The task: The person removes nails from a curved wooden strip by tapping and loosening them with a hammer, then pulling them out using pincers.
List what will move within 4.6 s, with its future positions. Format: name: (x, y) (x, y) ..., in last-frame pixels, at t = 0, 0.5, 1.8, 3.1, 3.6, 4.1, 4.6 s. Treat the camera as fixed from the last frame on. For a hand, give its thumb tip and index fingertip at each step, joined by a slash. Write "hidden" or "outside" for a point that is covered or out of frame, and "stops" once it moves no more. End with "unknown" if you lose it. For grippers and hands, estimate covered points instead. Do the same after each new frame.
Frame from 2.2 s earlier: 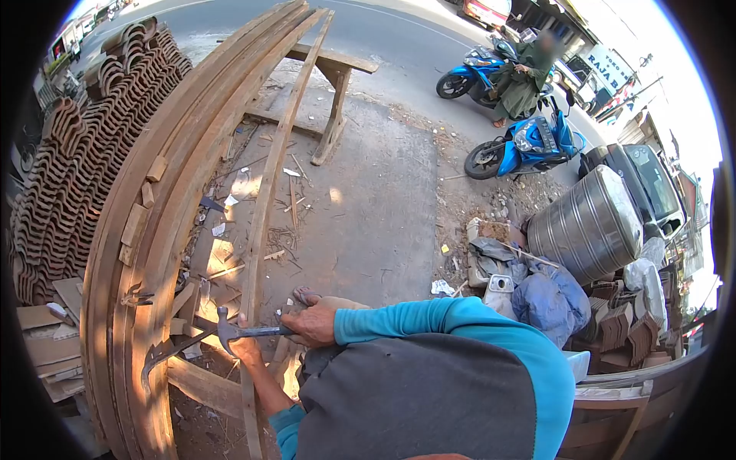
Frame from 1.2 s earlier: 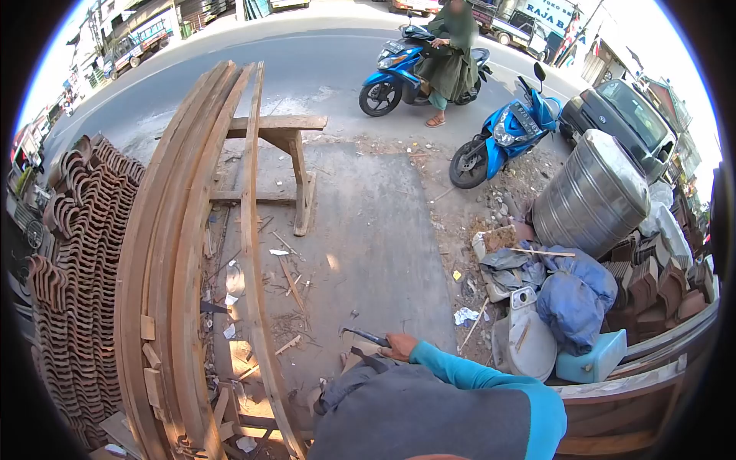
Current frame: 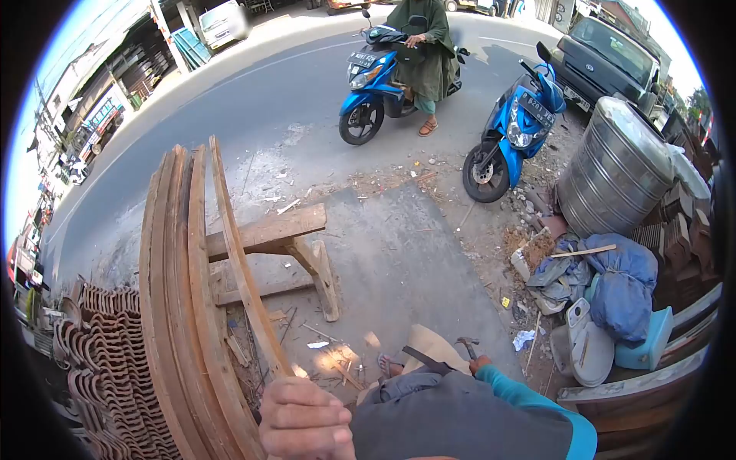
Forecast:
claw hammer: (471, 352) hidden (425, 388) outside outside stops
left hand: outside/(324, 436) (372, 181)/(365, 177) (477, 243)/(497, 271) outside outside outside outside
right hand: (466, 363)/(476, 368) (450, 331)/(456, 336) (418, 383)/(415, 393) outside outside stops

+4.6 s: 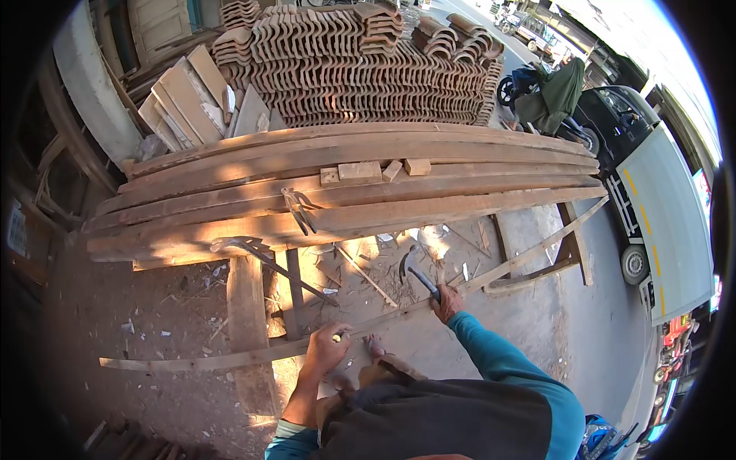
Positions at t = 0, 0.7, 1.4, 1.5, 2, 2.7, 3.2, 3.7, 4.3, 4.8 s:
claw hammer: (423, 279) (423, 281) (433, 274) (437, 280) (348, 344) (357, 341) (317, 369) (341, 359) (311, 366) (357, 338)
left hand: (349, 336)/(347, 327) (333, 297)/(322, 273) (302, 336)/(279, 311) (296, 361)/(267, 332) (288, 357)/(273, 342) (289, 358)/(271, 339) (275, 363)/(247, 336) (265, 362)/(248, 346) stops
right hand: (430, 301)/(435, 292) (429, 302)/(437, 295) (430, 296)/(435, 291) (427, 299)/(433, 296) (346, 363)/(349, 365) (356, 363)/(360, 362) (330, 391)/(338, 383) (345, 381)/(351, 377) (321, 389)/(324, 383) (355, 362)/(361, 363)

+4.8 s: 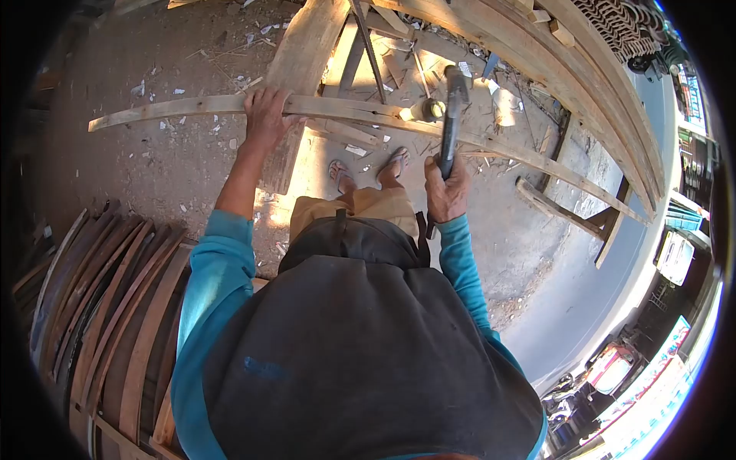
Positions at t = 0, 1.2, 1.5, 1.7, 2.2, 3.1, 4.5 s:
claw hammer: (450, 132) (489, 136) (361, 138) (294, 172) (504, 148) (402, 138) (484, 160)
yellow-handled chisel: (428, 110) (428, 110) (428, 110) (428, 110) (428, 110) (428, 110) (405, 103)
left hand: (299, 118)/(290, 90) (301, 119)/(291, 90) (301, 119)/(291, 91) (301, 121)/(290, 92) (301, 118)/(289, 91) (296, 121)/(290, 93) (426, 103)/(419, 98)
right hand: (431, 159)/(435, 164) (465, 140)/(463, 148) (357, 176)/(368, 170) (330, 196)/(340, 181) (487, 145)/(485, 151) (396, 176)/(406, 162) (476, 177)/(473, 189)

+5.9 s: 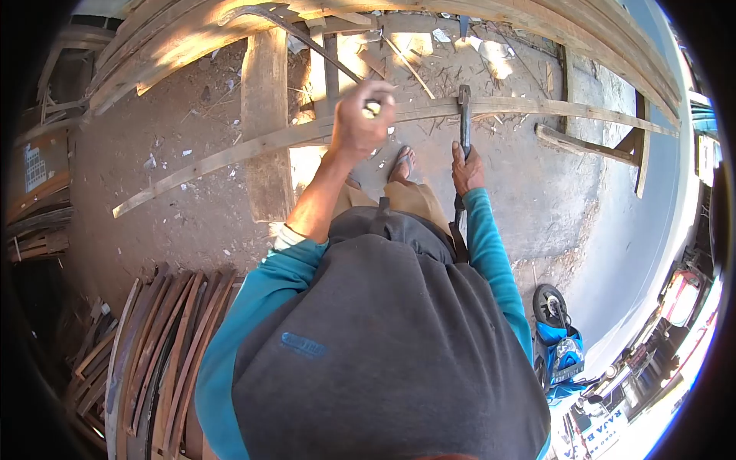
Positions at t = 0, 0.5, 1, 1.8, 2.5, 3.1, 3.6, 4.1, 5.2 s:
claw hammer: (465, 132) (468, 131) (470, 131) (468, 129) (499, 146) (461, 152) (432, 159) (419, 154) (497, 159)
yellow-handled chisel: (370, 110) (404, 161) (392, 146) (395, 130) (370, 117) (360, 114) (360, 114) (358, 112) (380, 111)
left hand: (390, 98)/(392, 88) (428, 166)/(428, 159) (418, 147)/(408, 139) (417, 130)/(402, 122) (397, 126)/(384, 112) (295, 122)/(285, 92) (350, 126)/(346, 91) (370, 118)/(379, 97) (388, 131)/(380, 101)
right hand: (454, 144)/(460, 156) (456, 143)/(461, 156) (459, 144)/(461, 160) (457, 142)/(461, 159) (425, 167)/(441, 167) (443, 174)/(453, 186) (419, 182)/(433, 196) (412, 178)/(423, 192) (438, 169)/(448, 172)

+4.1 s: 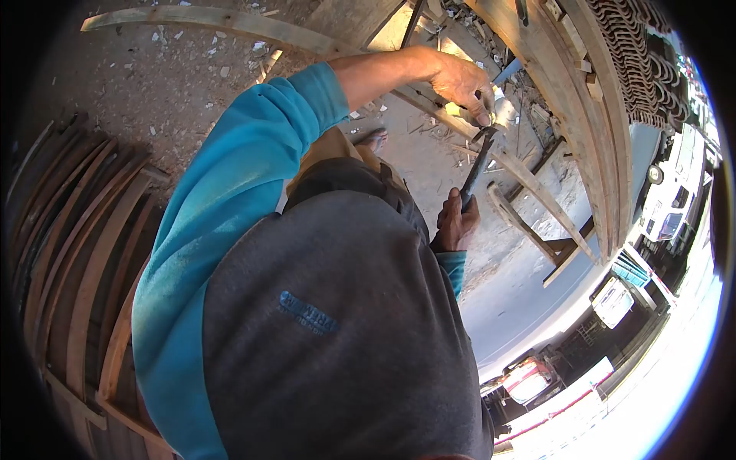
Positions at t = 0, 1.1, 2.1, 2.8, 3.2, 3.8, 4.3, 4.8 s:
claw hammer: (474, 172) (596, 251) (599, 250) (492, 186) (502, 213) (504, 200) (464, 154) (443, 118)
left hand: (485, 129)/(485, 112) (472, 142)/(474, 111) (465, 132)/(468, 110) (452, 40)/(453, 38) (359, 83)/(367, 54) (362, 78)/(366, 54) (357, 83)/(361, 57) (354, 80)/(360, 54)
right hand: (458, 187)/(451, 200) (573, 234)/(557, 231) (578, 239)/(557, 235) (474, 196)/(468, 211) (496, 208)/(485, 218) (499, 183)/(497, 196) (441, 169)/(439, 178) (407, 134)/(415, 139)

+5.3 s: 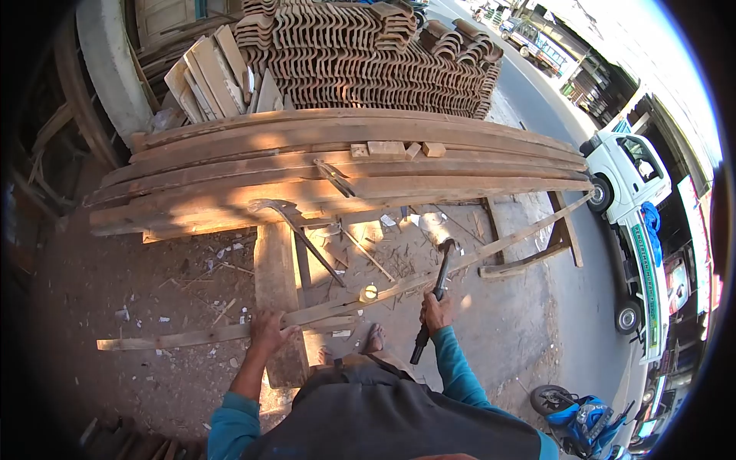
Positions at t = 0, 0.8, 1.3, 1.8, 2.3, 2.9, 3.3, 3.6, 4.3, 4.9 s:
claw hammer: (439, 290) (413, 290) (378, 313) (381, 307) (394, 305) (372, 311) (480, 291) (378, 311) (417, 282) (335, 331)
right hand: (426, 292)/(428, 300) (404, 308)/(410, 309) (373, 337)/(381, 337) (382, 325)/(393, 325) (388, 326)/(394, 329) (363, 337)/(372, 333) (471, 284)/(470, 293) (375, 335)/(385, 333) (407, 305)/(414, 309) (353, 356)/(361, 348)

